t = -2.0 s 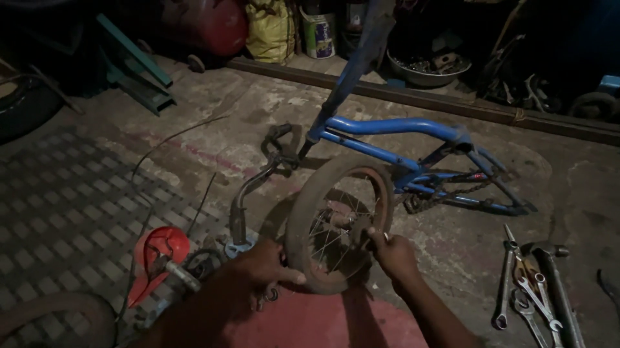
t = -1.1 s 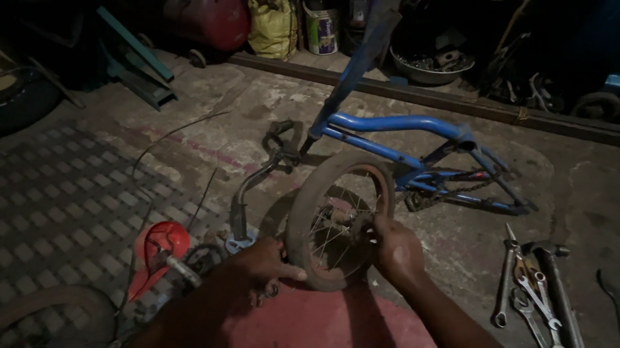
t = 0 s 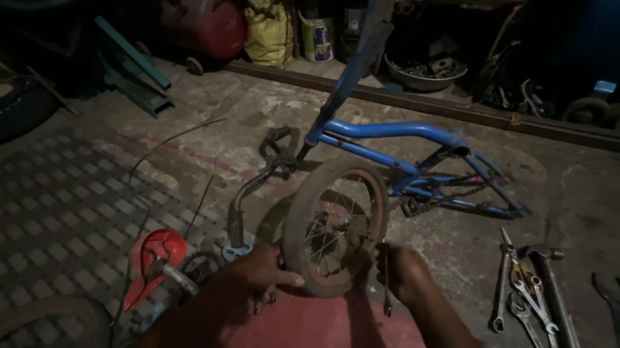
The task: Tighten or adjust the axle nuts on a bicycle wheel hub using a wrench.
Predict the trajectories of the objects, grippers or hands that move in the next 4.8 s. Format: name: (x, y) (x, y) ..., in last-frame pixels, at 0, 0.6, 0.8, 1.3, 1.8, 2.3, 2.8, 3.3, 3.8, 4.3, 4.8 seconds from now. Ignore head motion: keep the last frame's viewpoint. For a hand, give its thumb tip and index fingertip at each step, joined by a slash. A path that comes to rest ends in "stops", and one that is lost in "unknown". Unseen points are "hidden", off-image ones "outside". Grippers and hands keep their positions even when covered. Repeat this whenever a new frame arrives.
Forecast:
silver open-ended wrench: (387, 277) (378, 276) (378, 276) (395, 209) (378, 285) (396, 239) (373, 245) (377, 281) (374, 276) (390, 235) (365, 276)
right hand: (388, 244)/(378, 251) (375, 249)/(371, 252) (375, 248)/(368, 250) (397, 229)/(394, 226) (374, 258)/(368, 261) (378, 248)/(380, 243) (368, 243)/(376, 249) (375, 259)/(367, 261) (374, 250)/(366, 253) (388, 234)/(386, 235) (369, 247)/(364, 249)

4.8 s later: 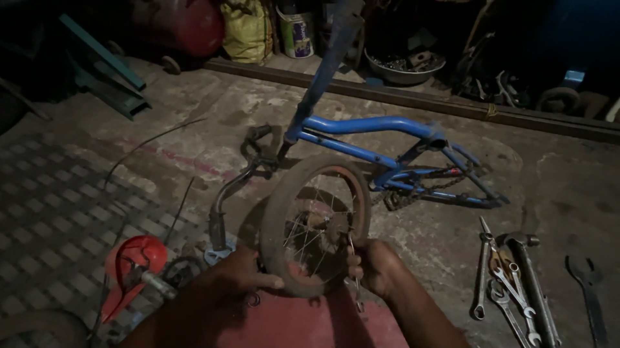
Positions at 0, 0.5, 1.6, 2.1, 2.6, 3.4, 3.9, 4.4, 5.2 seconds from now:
silver open-ended wrench: (355, 270) (374, 234) (361, 242) (363, 240) (359, 240) (362, 244) (362, 244) (367, 244) (372, 239)
right hand: (358, 241)/(353, 243) (367, 236)/(370, 230) (353, 242)/(361, 227) (353, 239)/(361, 226) (352, 246)/(359, 235) (352, 237)/(361, 232) (351, 239)/(363, 228) (347, 233)/(362, 236) (352, 233)/(360, 244)

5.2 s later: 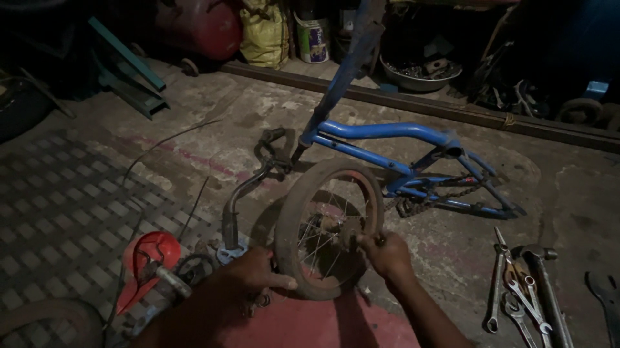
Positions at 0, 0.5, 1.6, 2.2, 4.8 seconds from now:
small bicycle wheel: (329, 228) (332, 226) (330, 195) (274, 156) hidden
silver open-ended wrench: (381, 241) (411, 308) hidden (379, 138) (429, 139)
red-handled pliers: hidden hidden (314, 228) (285, 188) hidden
left hand: (292, 284)/(288, 270) (295, 284)/(288, 275) (325, 274)/(309, 273) (329, 243)/(306, 215) unknown
right hand: (361, 234)/(369, 246) (392, 265)/(401, 263) (363, 202)/(371, 192) (386, 152)/(386, 152) (417, 74)/(398, 105)

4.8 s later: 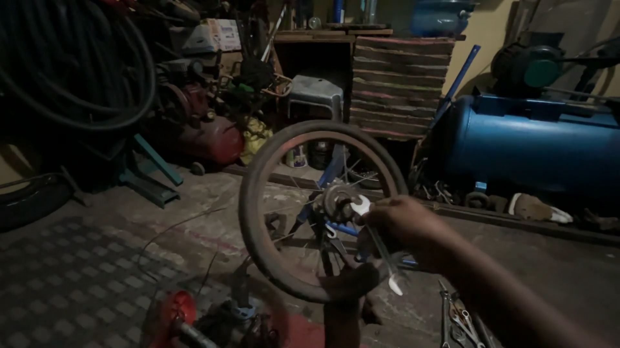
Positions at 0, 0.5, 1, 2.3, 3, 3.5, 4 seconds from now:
small bicycle wheel: hidden hidden hidden (313, 136) (330, 152) (318, 163) (319, 170)
silver open-ended wrench: (378, 245) (350, 246) (378, 176) (362, 175) (338, 108) (372, 195) (357, 209)
red-handled pliers: hidden hidden hidden (319, 183) (325, 189) (321, 201) (324, 209)
right hand: (369, 215)/(361, 227) (358, 213)/(344, 222) (365, 198)/(355, 197) (358, 149)/(348, 154) (371, 135)/(344, 128) (365, 170)/(359, 184) (356, 182)/(348, 190)

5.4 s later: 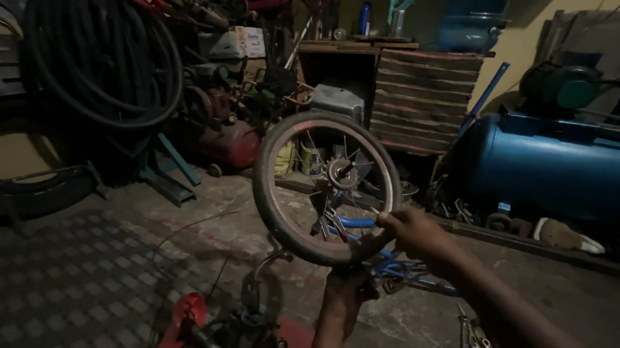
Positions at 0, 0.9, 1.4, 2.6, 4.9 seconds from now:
small bicycle wheel: (327, 189) (327, 189) (346, 191) (340, 192) (329, 194)
silver open-ended wrench: (382, 218) (365, 226) (366, 156) (387, 226) (402, 185)
red-handled pliers: (330, 222) (333, 228) (344, 229) (343, 230) (323, 225)
left hand: (365, 268)/(368, 262) (362, 270)/(358, 255) (379, 281)/(384, 266) (381, 278)/(383, 263) (342, 330)/(346, 321)
right hand: (382, 216)/(381, 230) (359, 202)/(354, 207) (399, 180)/(378, 175) (377, 200)/(372, 206) (389, 192)/(381, 194)

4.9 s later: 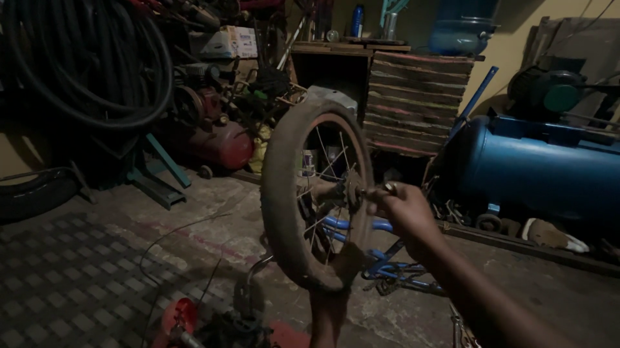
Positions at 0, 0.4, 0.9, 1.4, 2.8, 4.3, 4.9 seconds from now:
small bicycle wheel: (318, 195) (321, 198) (327, 200) (330, 200) stops
silver open-ended wrench: (389, 189) (380, 199) (393, 200) (398, 190) (389, 190) (405, 199) (400, 205)
left hand: (331, 332)/(334, 323) (325, 281)/(329, 275) (332, 281)/(326, 270) (342, 284)/(331, 272) (340, 284)/(329, 276) (342, 282)/(332, 275) (326, 278)/(330, 266)
right hand: (377, 195)/(369, 196) (373, 207)/(370, 193) (378, 207)/(377, 190) (380, 200)/(378, 204) (383, 205)/(379, 200) (382, 197)/(391, 195) (379, 199)/(385, 199)

